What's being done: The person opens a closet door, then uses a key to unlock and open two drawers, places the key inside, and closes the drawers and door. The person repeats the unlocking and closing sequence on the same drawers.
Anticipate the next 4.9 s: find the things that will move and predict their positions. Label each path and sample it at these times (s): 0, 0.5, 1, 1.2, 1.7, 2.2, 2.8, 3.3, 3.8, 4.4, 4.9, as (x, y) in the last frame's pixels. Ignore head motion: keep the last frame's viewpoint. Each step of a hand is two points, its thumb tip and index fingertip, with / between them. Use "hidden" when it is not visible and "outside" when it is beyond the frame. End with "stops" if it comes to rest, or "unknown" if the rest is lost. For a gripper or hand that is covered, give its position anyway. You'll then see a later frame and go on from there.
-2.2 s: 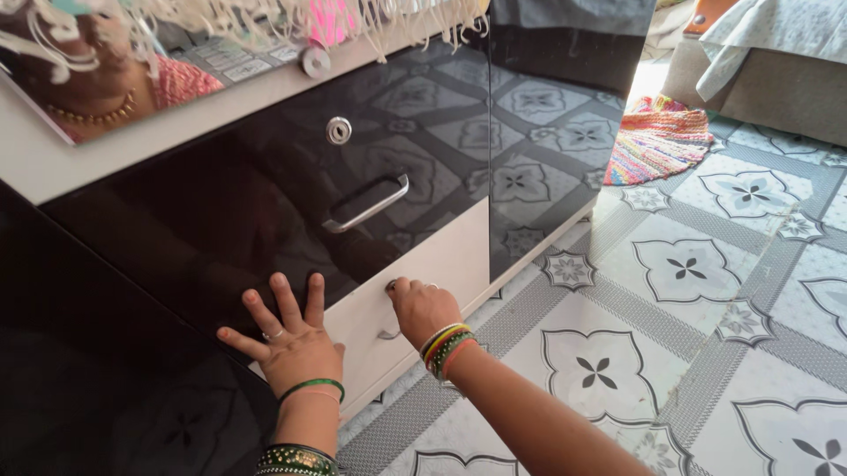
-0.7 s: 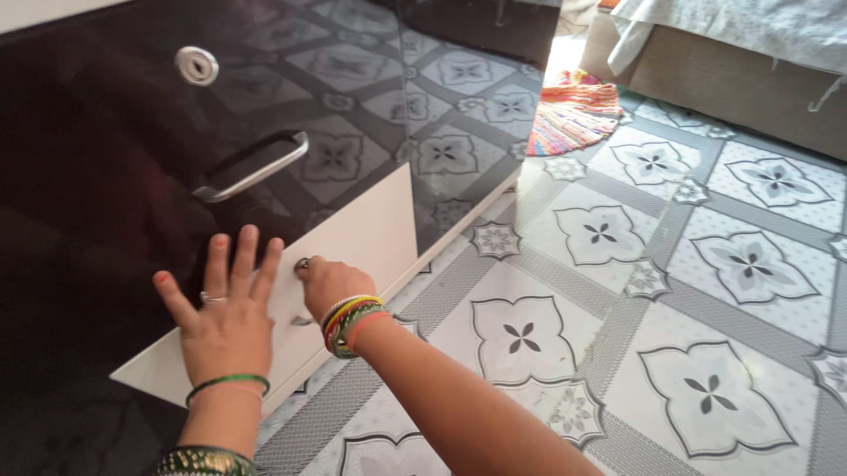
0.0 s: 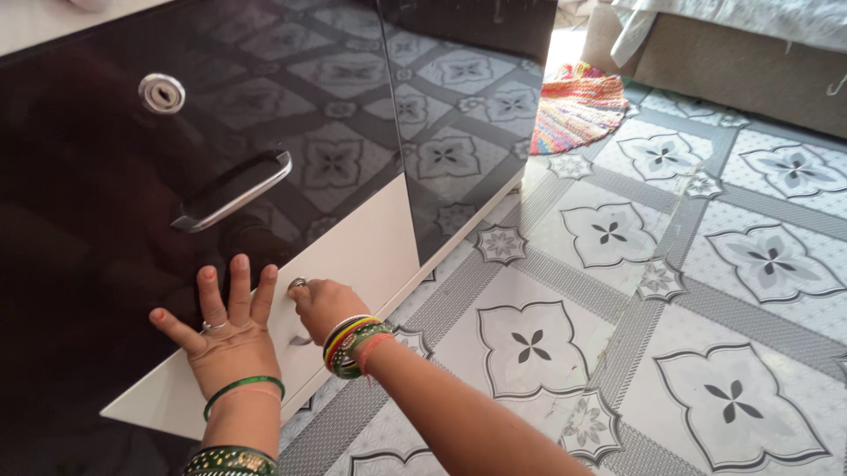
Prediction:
bunch of silver keys: (299, 286) (299, 289) (301, 288) (304, 287) (305, 285) (306, 283) (307, 287) (309, 279) (301, 281) (317, 288) (313, 290)
left hand: (233, 323)/(268, 267) (233, 329)/(268, 266) (228, 333)/(270, 266) (234, 334)/(271, 264) (240, 328)/(273, 263) (246, 346)/(273, 265) (261, 331)/(272, 270) (241, 357)/(268, 297) (286, 404)/(286, 329) (294, 414)/(279, 338) (259, 379)/(203, 303)
right hand: (296, 294)/(290, 294) (295, 299)/(314, 302) (300, 298)/(314, 299) (293, 296)/(292, 290) (295, 278)/(306, 299) (318, 302)/(321, 296) (307, 299)/(327, 305) (300, 279)/(318, 302) (309, 294)/(316, 288) (295, 311)/(329, 292) (316, 377)/(330, 315)

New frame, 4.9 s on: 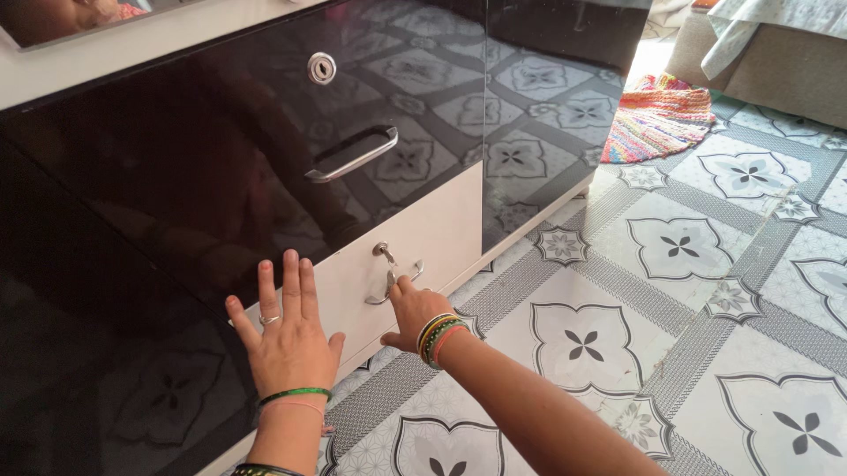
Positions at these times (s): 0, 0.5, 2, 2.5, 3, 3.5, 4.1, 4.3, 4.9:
bunch of silver keys: (389, 266) (391, 263) (392, 283) (390, 282) (390, 278) (387, 266) stops
left hand: (341, 336)/(304, 262) (325, 331)/(305, 262) (296, 313)/(330, 252) stops
right hand: (385, 345)/(401, 291) (396, 304)/(403, 270) (399, 261)/(380, 272) (405, 286)/(388, 297) (399, 301)/(409, 283) (383, 275)/(401, 260) (381, 255)/(395, 273) stops

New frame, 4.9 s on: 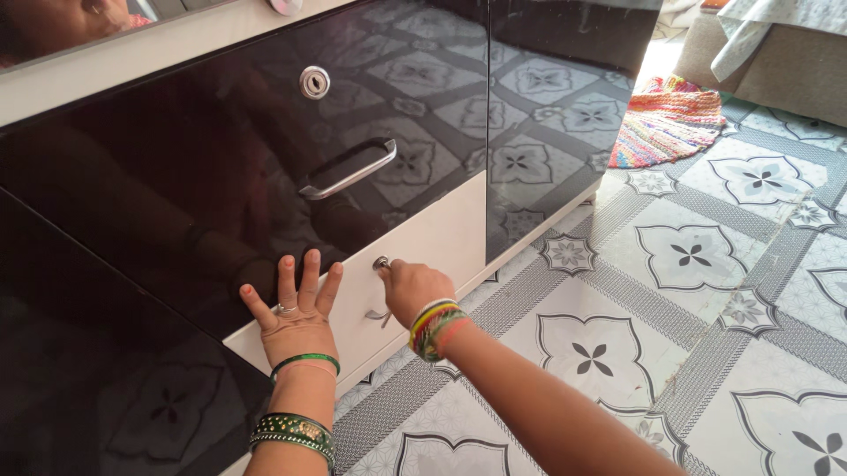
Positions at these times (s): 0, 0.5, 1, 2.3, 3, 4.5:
bunch of silver keys: (385, 270) (410, 284) (385, 208) (316, 118) (321, 120) (419, 200)
glossy black drawer: (308, 167) (308, 167) (308, 167) (308, 167) (308, 167) (358, 256)
left hand: (297, 322)/(334, 263) (295, 327)/(330, 259) (336, 345)/(323, 253) (160, 178)/outside (99, 107)/(136, 7) (258, 143)/(181, 11)
right hand: (383, 270)/(395, 279) (422, 274)/(400, 298) (393, 212)/(384, 221) (316, 110)/(338, 133) (325, 125)/(340, 135) (408, 203)/(423, 192)

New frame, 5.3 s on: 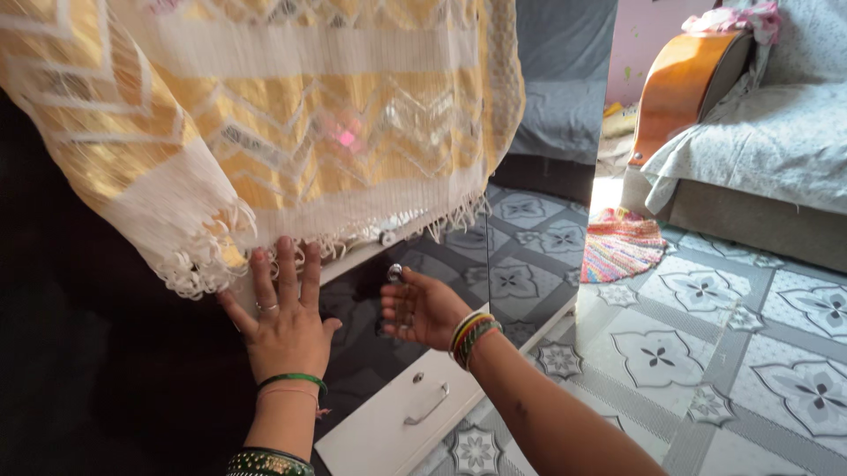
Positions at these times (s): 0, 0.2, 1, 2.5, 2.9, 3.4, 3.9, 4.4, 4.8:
bunch of silver keys: (401, 286) (404, 285) hidden (396, 275) (409, 294) (409, 286) (395, 268) (397, 272) (402, 263)
left hand: (334, 326)/(310, 250) (346, 315)/(352, 266) (339, 337)/(361, 288) (349, 346)/(362, 288) (369, 368)/(367, 288) (369, 369)/(366, 289) (361, 361)/(369, 300) (399, 354)/(389, 302) (423, 364)/(408, 351)
right hand: (406, 272)/(390, 293) (405, 265)/(406, 282) (405, 285)/(411, 283) (405, 288)/(404, 289) (421, 268)/(401, 291) (399, 270)/(401, 280) (395, 270)/(403, 275) (397, 259)/(402, 277) (401, 258)/(408, 272)

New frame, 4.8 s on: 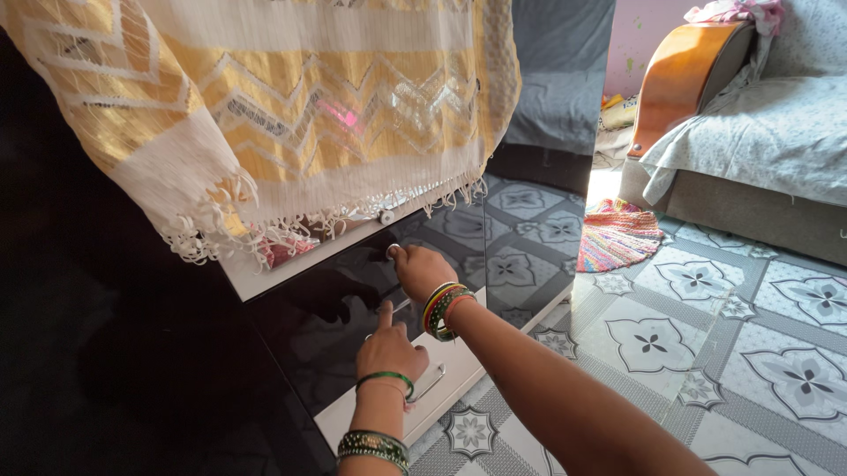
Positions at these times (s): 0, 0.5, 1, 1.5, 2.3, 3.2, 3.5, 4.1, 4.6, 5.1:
bunch of silver keys: (394, 253) (398, 259) (397, 256) (408, 266) (433, 288) hidden hidden (398, 257) (410, 279) (409, 276)
glossy black drawer: (379, 301) (379, 301) (379, 301) (417, 330) (422, 342) (404, 313) (388, 298) (377, 299) stops
left hand: (414, 351)/(400, 340) (421, 372)/(406, 362) (413, 347)/(399, 304) (454, 369)/(429, 329) (467, 395)/(435, 334) (437, 369)/(412, 312) (427, 358)/(403, 302) (428, 359)/(405, 299) (431, 357)/(404, 302) (432, 360)/(409, 296)
right hand: (393, 247)/(401, 262) (393, 250)/(400, 257) (397, 255)/(411, 266) (426, 272)/(440, 285) (432, 291)/(449, 302) (419, 289)/(419, 271) (410, 280)/(407, 263) (388, 258)/(407, 274) (397, 259)/(399, 268) (391, 254)/(393, 273)

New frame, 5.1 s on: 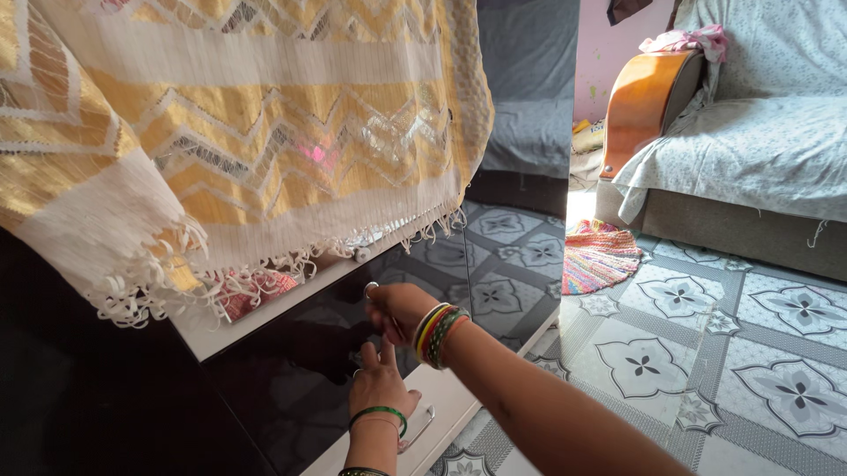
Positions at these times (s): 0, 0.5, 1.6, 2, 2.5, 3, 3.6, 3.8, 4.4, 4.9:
bunch of silver keys: (386, 311) hidden (373, 298) (377, 302) (367, 297) (372, 299) (370, 307) (372, 311) (366, 302) (358, 299)
left hand: (415, 398)/(388, 330) (415, 400)/(382, 336) (343, 354)/(332, 276) (336, 346)/(333, 279) (341, 360)/(330, 282) (340, 351)/(333, 281) (326, 346)/(325, 281) (332, 349)/(326, 282) (328, 342)/(328, 282) (317, 359)/(323, 295)
right hand: (367, 288)/(369, 309) (384, 308)/(389, 308) (379, 308)/(395, 309) (392, 317)/(396, 318) (364, 305)/(382, 307) (377, 307)/(391, 309) (403, 285)/(373, 312) (370, 287)/(352, 313) (365, 294)/(375, 306) (358, 293)/(365, 310)

